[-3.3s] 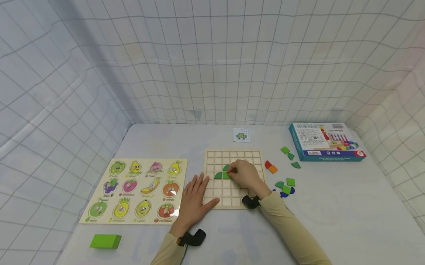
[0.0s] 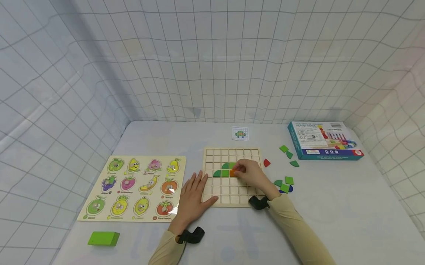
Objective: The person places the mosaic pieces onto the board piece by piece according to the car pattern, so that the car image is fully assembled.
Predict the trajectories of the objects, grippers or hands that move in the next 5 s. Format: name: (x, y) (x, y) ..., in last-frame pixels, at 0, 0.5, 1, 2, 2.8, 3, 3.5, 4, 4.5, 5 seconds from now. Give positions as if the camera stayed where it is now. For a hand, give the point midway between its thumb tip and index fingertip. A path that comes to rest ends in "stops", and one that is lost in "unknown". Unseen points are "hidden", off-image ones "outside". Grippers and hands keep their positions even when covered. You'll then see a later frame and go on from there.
red quarter-circle tile: (267, 163) (267, 163) (267, 163) (266, 161) (270, 166) (272, 167) (275, 169) (276, 170) (260, 171) (244, 172)
right hand: (227, 172) (228, 173) (228, 172) (251, 162) (264, 167) (265, 168) (268, 171) (266, 171) (252, 170) (235, 173)

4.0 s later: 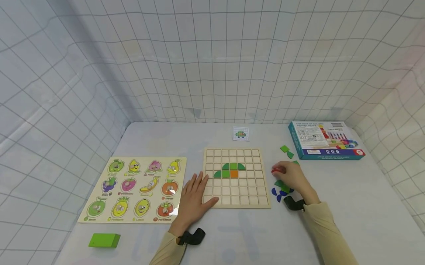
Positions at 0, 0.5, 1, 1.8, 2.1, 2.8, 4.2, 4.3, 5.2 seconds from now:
red quarter-circle tile: (276, 170) (261, 172) (245, 172) (242, 172) stops
right hand: (266, 171) (252, 171) (236, 174) (234, 173) (234, 173) (233, 174) (271, 184) (271, 184) (268, 182)

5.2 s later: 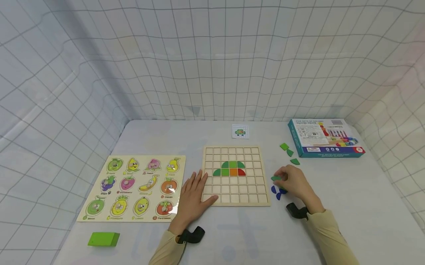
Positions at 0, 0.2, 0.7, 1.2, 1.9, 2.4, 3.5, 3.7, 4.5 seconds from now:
dark green quarter-circle tile: (276, 178) (275, 178) (274, 174) (257, 171) (249, 171) stops
right hand: (268, 180) (268, 180) (264, 176) (247, 173) (241, 171) (243, 171) (244, 174) (245, 174) (282, 165)

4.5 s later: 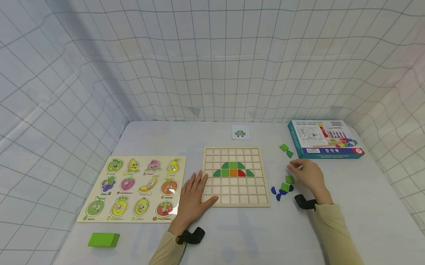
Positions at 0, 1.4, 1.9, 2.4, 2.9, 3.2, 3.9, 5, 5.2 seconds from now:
dark green quarter-circle tile: (296, 164) (292, 169) (294, 170) (292, 170) (276, 168) (261, 171) (227, 178) (217, 180) (217, 180)
right hand: (282, 166) (287, 171) (289, 172) (286, 169) (269, 169) (253, 173) (220, 180) (210, 179) (210, 181)

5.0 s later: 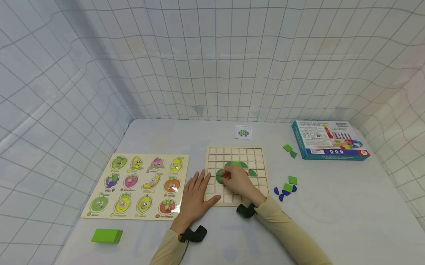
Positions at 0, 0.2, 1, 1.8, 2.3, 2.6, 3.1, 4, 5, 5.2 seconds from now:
light green square tile: (288, 188) (288, 188) (288, 188) (288, 188) (288, 186) (289, 187) (288, 187) (265, 182) (228, 179) (228, 179)
right hand: (213, 178) (213, 180) (220, 179) (275, 179) (280, 187) (280, 188) (282, 188) (256, 183) (221, 179) (222, 179)

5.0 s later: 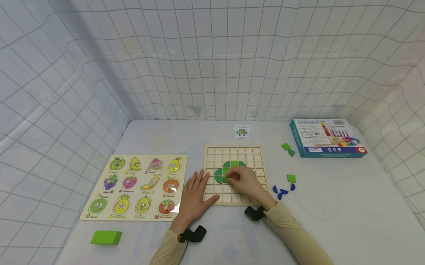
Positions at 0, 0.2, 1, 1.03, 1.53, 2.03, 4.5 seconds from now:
light green square tile: (292, 178) (292, 178) (292, 178) (292, 178) (292, 178) (292, 177) (258, 179)
right hand: (220, 179) (221, 179) (222, 180) (222, 180) (243, 179) (278, 176) (250, 181)

